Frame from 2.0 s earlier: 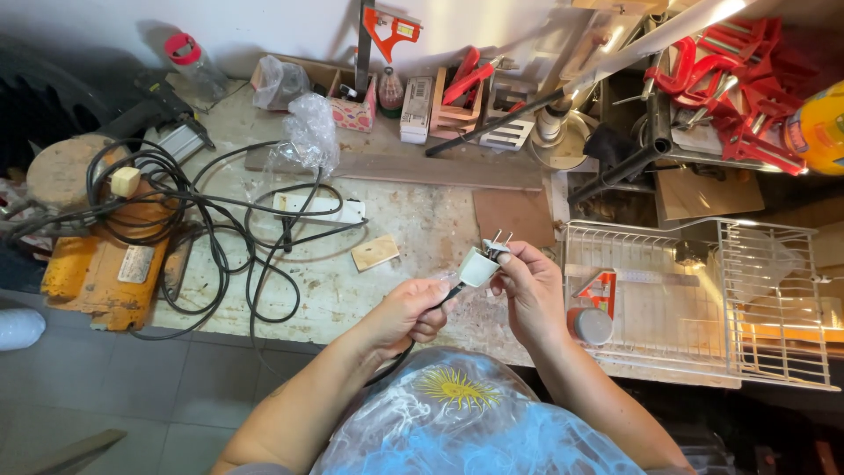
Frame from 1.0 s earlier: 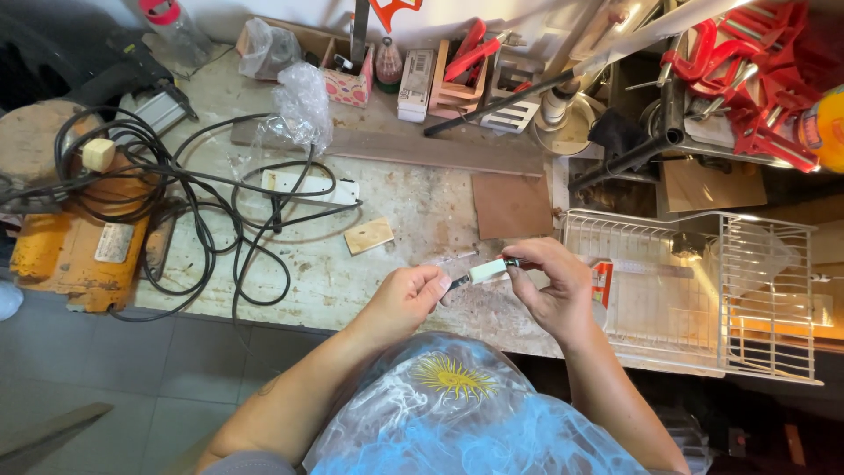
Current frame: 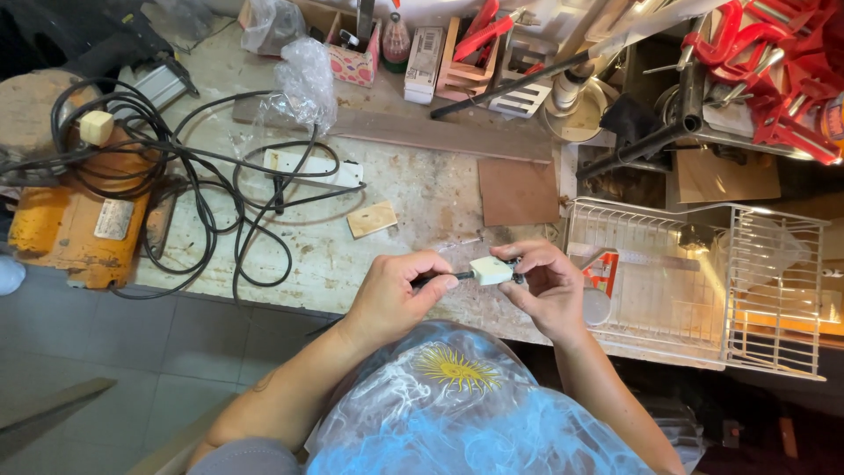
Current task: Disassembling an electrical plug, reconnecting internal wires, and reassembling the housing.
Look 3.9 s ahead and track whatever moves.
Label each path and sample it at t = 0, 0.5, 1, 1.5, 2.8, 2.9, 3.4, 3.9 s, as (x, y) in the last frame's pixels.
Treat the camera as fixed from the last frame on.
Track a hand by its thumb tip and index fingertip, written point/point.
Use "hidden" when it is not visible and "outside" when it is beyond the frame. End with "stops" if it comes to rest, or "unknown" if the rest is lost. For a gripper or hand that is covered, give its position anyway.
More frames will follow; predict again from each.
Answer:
white electrical plug on black cord: (493, 270) (491, 285) (482, 293) (476, 293) (471, 294) (471, 294) (471, 298) (470, 302)
left hand: (450, 279)/(455, 281) (455, 289)/(461, 284) (457, 285)/(451, 290) (451, 276)/(444, 289) (438, 287)/(445, 284) stops
right hand: (496, 286)/(515, 271) (483, 307)/(492, 266) (472, 313)/(483, 278) (464, 306)/(477, 277) (487, 327)/(506, 283) (487, 328)/(511, 286) (485, 338)/(501, 293) (479, 347)/(500, 298)

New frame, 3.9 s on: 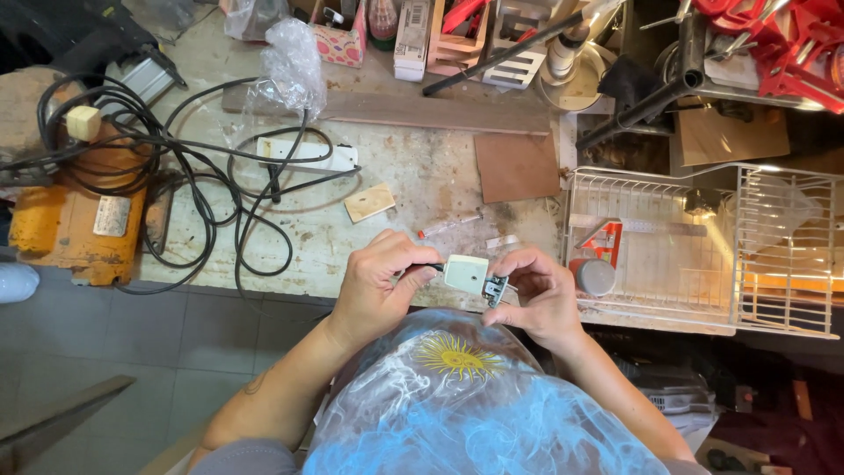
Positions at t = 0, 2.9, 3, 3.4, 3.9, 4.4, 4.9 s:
white electrical plug on black cord: (470, 276) hidden hidden (498, 241) (492, 238) (494, 233) (488, 226)
left hand: (437, 267)/(444, 261) (396, 412)/(342, 432) (449, 405)/(386, 412) (451, 242)/(460, 245) (445, 232)/(454, 245) (450, 222)/(455, 243) (446, 217)/(448, 241)

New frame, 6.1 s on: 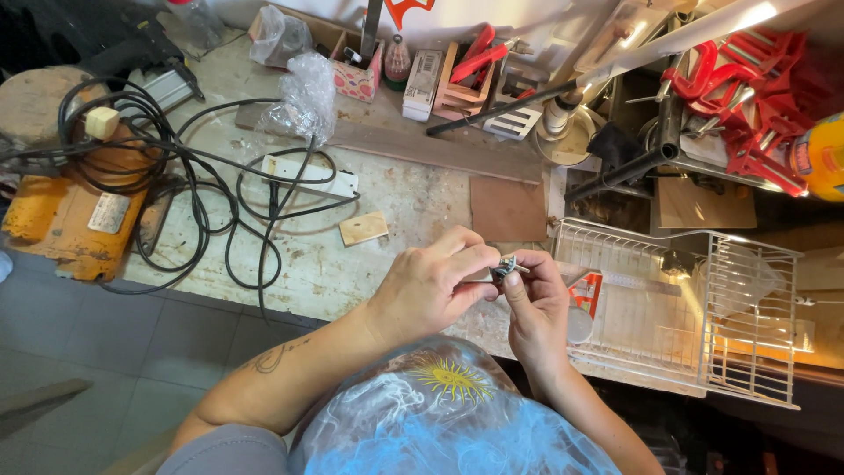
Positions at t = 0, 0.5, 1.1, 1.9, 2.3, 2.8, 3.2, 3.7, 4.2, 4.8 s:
white electrical plug on black cord: (491, 273) (486, 271) (475, 270) (453, 297) (477, 297) (486, 305) (475, 295) stops
clear tester screwdriver with red cap: (442, 251) (442, 251) (442, 251) (442, 251) (442, 251) (446, 232) (425, 284) (425, 287) (427, 288) (428, 298)
left hand: (494, 288)/(498, 265) (492, 282)/(494, 266) (489, 274)/(486, 259) (459, 320)/(462, 278) (415, 273)/(415, 254) (415, 242)/(423, 234) (403, 284)/(419, 278) (403, 293)/(413, 283) (405, 297)/(417, 284) (413, 309)/(427, 288)
right hand: (513, 270)/(511, 259) (504, 270)/(500, 262) (508, 260)/(489, 258) (474, 304)/(470, 284) (498, 309)/(497, 288) (511, 319)/(510, 292) (504, 311)/(500, 282) stops

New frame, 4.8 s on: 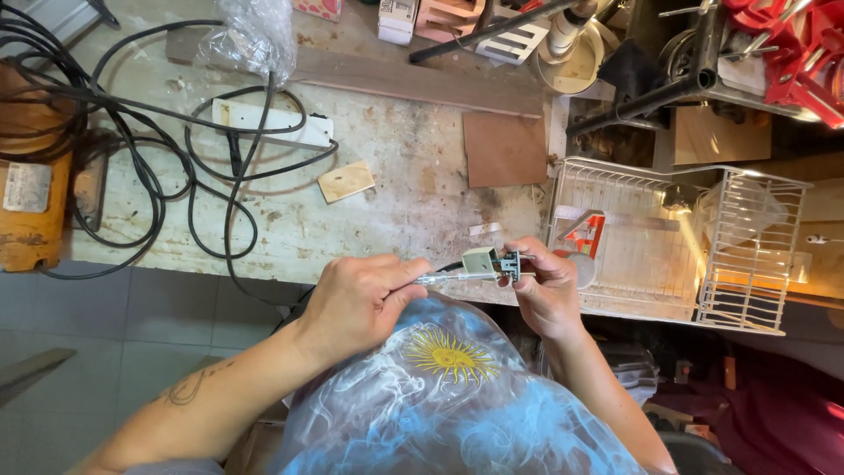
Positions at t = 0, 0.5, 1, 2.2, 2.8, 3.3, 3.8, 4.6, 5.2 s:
white electrical plug on black cord: (485, 263) (484, 263) (486, 270) (480, 265) (457, 261) (455, 271) (463, 278) (470, 260) (474, 259)
clear tester screwdriver with red cap: (440, 277) (437, 282) (437, 278) (432, 281) (426, 254) (449, 262) (446, 252) (504, 284) (506, 287)
left hand: (424, 289)/(437, 264) (419, 295)/(435, 269) (418, 292)/(435, 260) (414, 292)/(423, 269) (447, 278)/(420, 273) (449, 291)/(432, 288) (457, 298)/(435, 287) (488, 299)/(491, 280) (489, 294)/(500, 286)
right hand: (517, 281)/(510, 245) (517, 285)/(512, 248) (526, 289)/(512, 253) (516, 284)/(511, 248) (482, 278)/(484, 244) (474, 284)/(460, 257) (488, 299)/(479, 271) (492, 278)/(499, 275) (493, 282)/(501, 280)

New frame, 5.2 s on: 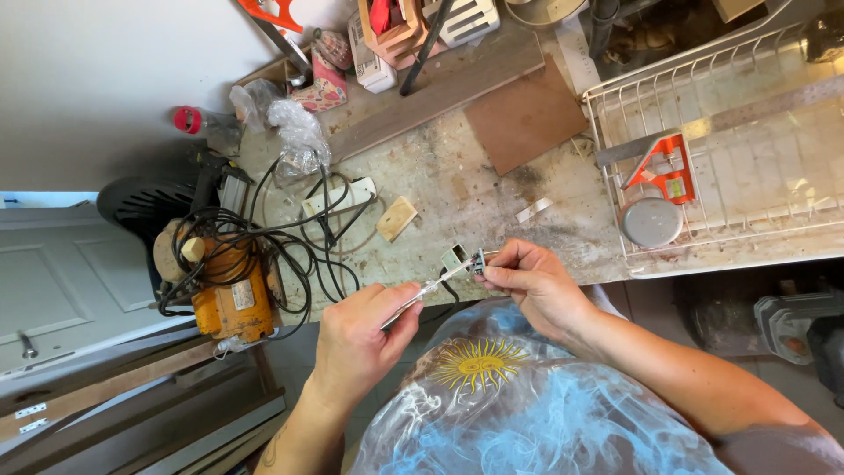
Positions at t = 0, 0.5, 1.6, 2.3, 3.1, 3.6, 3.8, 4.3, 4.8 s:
white electrical plug on black cord: (459, 260) (456, 260) (454, 265) (460, 288) (449, 312) (455, 322) (451, 316) (435, 306) (428, 302)
clear tester screwdriver with red cap: (422, 293) (419, 294) (369, 240) (407, 232) (403, 249) stops
left hand: (414, 303)/(417, 294) (413, 304)/(413, 296) (369, 258)/(364, 247) (414, 243)/(402, 238) (418, 324)/(430, 301) (394, 330)/(433, 312) (415, 328)/(426, 305) (420, 325)/(413, 294) (418, 318)/(414, 288)
right hand: (489, 275)/(499, 270) (486, 275)/(497, 270) (485, 274)/(491, 266) (488, 291)/(500, 271) (474, 295)/(481, 269) (473, 300)/(475, 283) (472, 298)/(471, 279) (469, 304)/(461, 282) (462, 305)/(450, 281)

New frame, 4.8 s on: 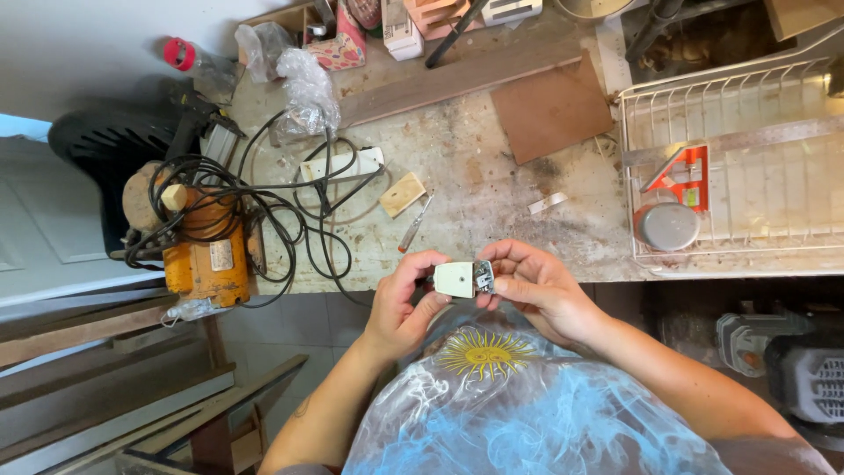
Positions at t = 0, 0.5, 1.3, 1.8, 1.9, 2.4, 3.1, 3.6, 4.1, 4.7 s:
white electrical plug on black cord: (459, 278) (458, 271) (481, 262) (477, 268) (476, 268) (475, 272) (476, 271) (470, 261) (434, 259) (419, 260)
left hand: (449, 294)/(446, 263) (441, 280)/(458, 260) (456, 289)/(452, 237) (474, 276)/(479, 259) (474, 276)/(479, 258) (467, 283)/(463, 263) (475, 288)/(466, 276) (468, 275)/(452, 239) (421, 279)/(411, 248) (401, 279)/(392, 248)
right hand: (496, 284)/(479, 260) (494, 270)/(480, 249) (516, 260)/(493, 245) (509, 268)/(490, 256) (510, 268)/(491, 256) (507, 275)/(494, 262) (497, 281)/(506, 261) (493, 281)/(501, 239) (468, 267)/(473, 233) (455, 263)/(458, 247)

